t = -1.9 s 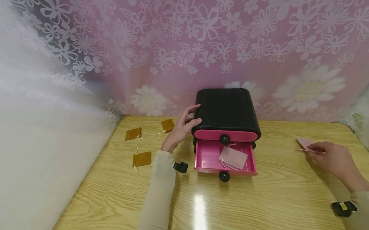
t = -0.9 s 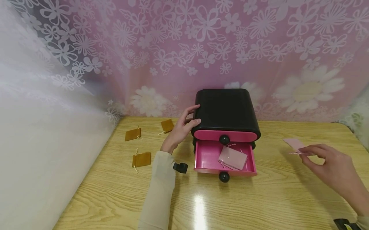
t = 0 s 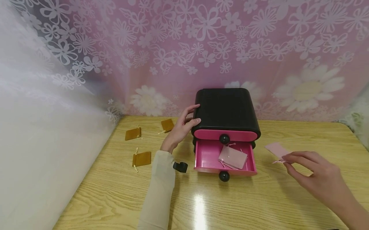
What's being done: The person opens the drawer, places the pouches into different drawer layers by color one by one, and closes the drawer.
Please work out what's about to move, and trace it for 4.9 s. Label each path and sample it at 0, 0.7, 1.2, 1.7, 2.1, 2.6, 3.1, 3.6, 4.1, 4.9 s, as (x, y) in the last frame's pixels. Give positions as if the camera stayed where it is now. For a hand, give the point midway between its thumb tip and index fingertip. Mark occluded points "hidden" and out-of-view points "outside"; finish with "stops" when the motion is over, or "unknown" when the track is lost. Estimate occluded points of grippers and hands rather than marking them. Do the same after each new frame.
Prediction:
pink drawstring pouch: (278, 151) (262, 153) (247, 153) (235, 151) (227, 149) (220, 149) (219, 151) (223, 150) stops
right hand: (288, 164) (274, 168) (259, 167) (247, 164) (239, 160) (232, 160) (230, 161) (236, 170) (241, 177) (230, 183)

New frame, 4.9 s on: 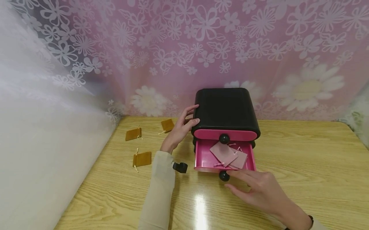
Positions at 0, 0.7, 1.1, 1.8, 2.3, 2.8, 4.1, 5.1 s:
pink drawer with black knob: (225, 159) (225, 154) (224, 154) (224, 152) (224, 150) (224, 148) (224, 145) (223, 146)
left hand: (202, 112) (202, 113) (202, 112) (203, 112) (203, 112) (203, 112) (203, 113) (195, 126)
right hand: (230, 182) (228, 171) (228, 169) (228, 165) (228, 160) (227, 156) (229, 153) (261, 121)

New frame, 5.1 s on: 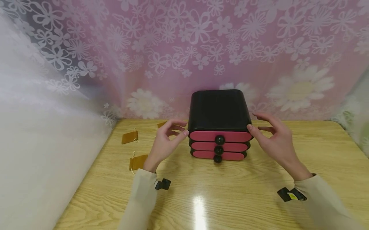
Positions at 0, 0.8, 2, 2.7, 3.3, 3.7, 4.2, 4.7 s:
left hand: (191, 128) (208, 156) (219, 161) (221, 162) (220, 160) (220, 161) (221, 167) (222, 174)
right hand: (255, 122) (245, 114) stops

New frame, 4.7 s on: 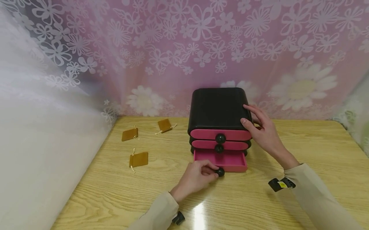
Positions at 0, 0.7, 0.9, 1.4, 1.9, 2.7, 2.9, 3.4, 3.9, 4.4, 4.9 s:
left hand: (222, 173) (221, 175) (220, 175) (221, 174) (221, 179) (220, 172) (219, 176) (219, 184) (212, 181) (204, 174) (200, 174)

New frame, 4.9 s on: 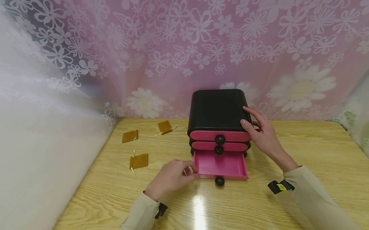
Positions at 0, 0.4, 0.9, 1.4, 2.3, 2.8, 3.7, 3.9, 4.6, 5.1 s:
left hand: (200, 175) (187, 160) (175, 141) (174, 131) (171, 130) (171, 135) (171, 136) (171, 136) (168, 135) (167, 134)

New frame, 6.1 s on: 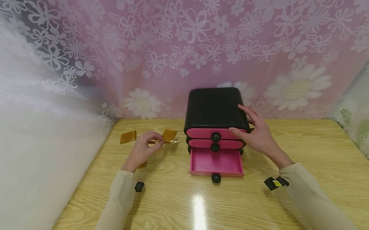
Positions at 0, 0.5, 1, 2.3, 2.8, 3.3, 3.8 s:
golden-brown drawstring pouch: (170, 135) (175, 141) (180, 148) (203, 159) (208, 158) (210, 161) (210, 160)
left hand: (167, 141) (172, 147) (177, 153) (199, 162) (206, 161) (207, 162) (200, 160)

